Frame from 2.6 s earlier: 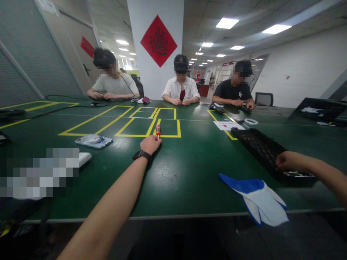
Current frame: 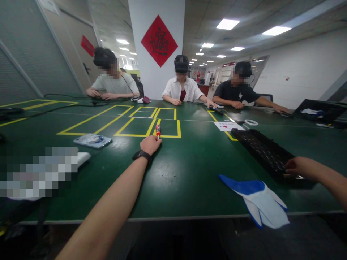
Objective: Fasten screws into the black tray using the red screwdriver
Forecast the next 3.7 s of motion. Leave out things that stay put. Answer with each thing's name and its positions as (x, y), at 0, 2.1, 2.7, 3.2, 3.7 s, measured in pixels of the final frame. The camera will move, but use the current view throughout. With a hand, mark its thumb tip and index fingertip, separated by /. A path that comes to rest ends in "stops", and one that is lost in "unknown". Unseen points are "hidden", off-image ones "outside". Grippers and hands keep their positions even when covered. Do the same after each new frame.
black tray: (268, 154) (268, 154) (268, 154) (265, 156) (201, 144)
small brass-colored metal bracket: (297, 177) (294, 176) (278, 157) (260, 153) (201, 144)
right hand: (286, 168)/(285, 168) (285, 168)/(283, 169) (283, 157)/(282, 158) (275, 148)/(277, 154) (214, 135)/(217, 141)

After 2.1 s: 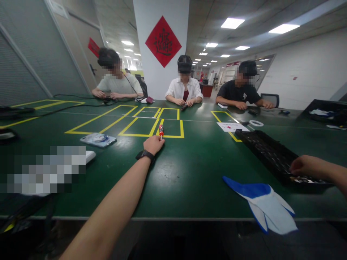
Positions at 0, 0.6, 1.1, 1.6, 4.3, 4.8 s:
red-handled screwdriver: (162, 133) (162, 133) (163, 132) (159, 129) (180, 125) (181, 126)
black tray: (274, 156) (274, 156) (270, 157) (204, 145) (185, 148) (185, 148)
small brass-colored metal bracket: (301, 179) (284, 159) (265, 154) (204, 144) (185, 146) (185, 146)
left hand: (164, 140)/(161, 143) (164, 140)/(161, 143) (166, 138)/(160, 142) (161, 136)/(159, 140) (178, 134)/(176, 140) (178, 134)/(176, 140)
right hand: (292, 170)/(289, 171) (289, 159)/(288, 160) (281, 150)/(284, 156) (217, 136)/(220, 142) unknown

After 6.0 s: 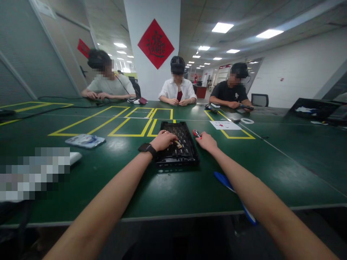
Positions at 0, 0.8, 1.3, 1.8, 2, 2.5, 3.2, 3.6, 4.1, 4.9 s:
small brass-colored metal bracket: (178, 144) (179, 140) (170, 145) (171, 155) stops
left hand: (172, 142)/(178, 141) (174, 140)/(175, 132) (162, 136)/(162, 129) (162, 136)/(164, 129) (162, 135)/(165, 129) (162, 136)/(163, 132) (163, 136)/(164, 134) (163, 135)/(165, 135) stops
right hand: (197, 139)/(201, 138) (183, 141)/(182, 142) (175, 145)/(173, 145) (177, 155)/(176, 154) stops

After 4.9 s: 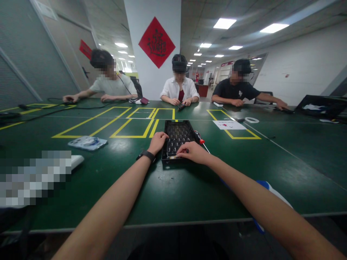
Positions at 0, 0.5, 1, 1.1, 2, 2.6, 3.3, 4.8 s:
right hand: (178, 156)/(178, 156) (178, 158)/(177, 155) (178, 158)/(178, 154) (178, 158)/(178, 154) (178, 158)/(177, 155) (178, 158)/(176, 152) (178, 158)/(175, 147) (178, 157)/(178, 157)

